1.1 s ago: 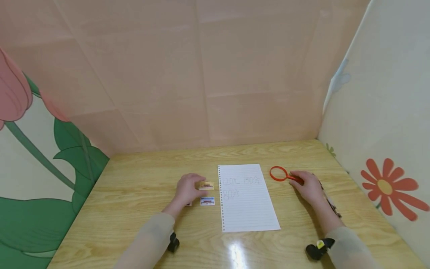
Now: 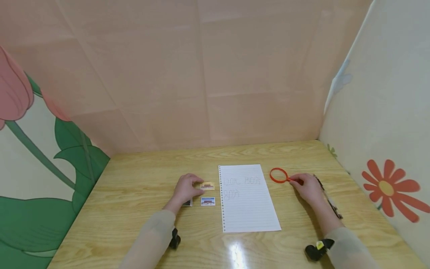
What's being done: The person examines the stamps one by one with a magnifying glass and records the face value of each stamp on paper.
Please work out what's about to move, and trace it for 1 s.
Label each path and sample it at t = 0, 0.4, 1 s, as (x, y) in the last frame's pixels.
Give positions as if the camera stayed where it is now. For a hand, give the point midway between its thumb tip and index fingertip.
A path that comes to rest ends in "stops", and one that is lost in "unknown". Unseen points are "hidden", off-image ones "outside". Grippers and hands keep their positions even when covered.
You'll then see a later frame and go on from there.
red magnifying glass: (286, 178) (280, 177) (243, 179)
right hand: (299, 180) (292, 179) (256, 181)

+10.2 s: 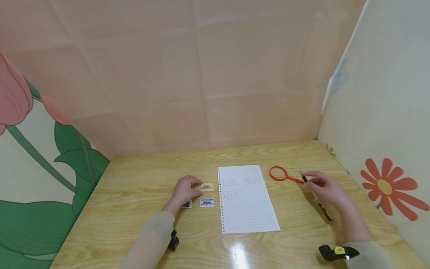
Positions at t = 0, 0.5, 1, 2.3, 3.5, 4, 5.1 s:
black pen: (316, 197) (299, 193) (295, 188) (267, 183) (266, 188) (271, 186) (269, 184)
left hand: (211, 188) (211, 188) (216, 188) (246, 222) stops
right hand: (313, 178) (299, 178) (287, 178) (259, 188) (259, 196) (263, 192) (263, 189)

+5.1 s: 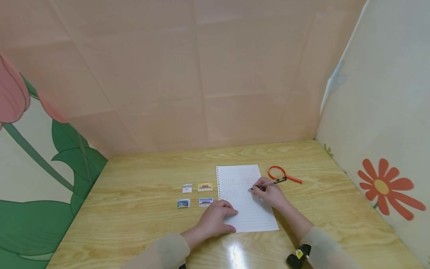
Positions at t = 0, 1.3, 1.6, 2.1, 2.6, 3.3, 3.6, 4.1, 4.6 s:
black pen: (268, 184) (270, 185) (269, 184) (270, 185) (274, 184) (273, 187) (276, 186) (274, 184) (276, 183)

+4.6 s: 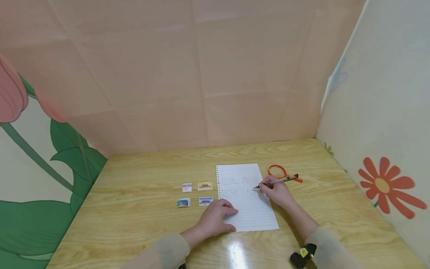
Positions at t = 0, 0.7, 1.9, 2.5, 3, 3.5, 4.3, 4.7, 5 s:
black pen: (276, 182) (279, 183) (277, 185) (281, 184) (280, 185) (282, 184) (284, 187) (286, 187) (289, 187)
right hand: (268, 186) (273, 187) (272, 189) (274, 189) (273, 191) (274, 189) (276, 193) (278, 191) (279, 188)

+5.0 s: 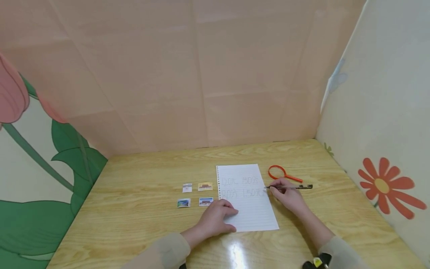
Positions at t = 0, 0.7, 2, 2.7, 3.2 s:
black pen: (289, 188) (288, 193) (309, 193) (322, 189) hidden
right hand: (279, 188) (279, 184) (303, 178) (321, 177) unknown

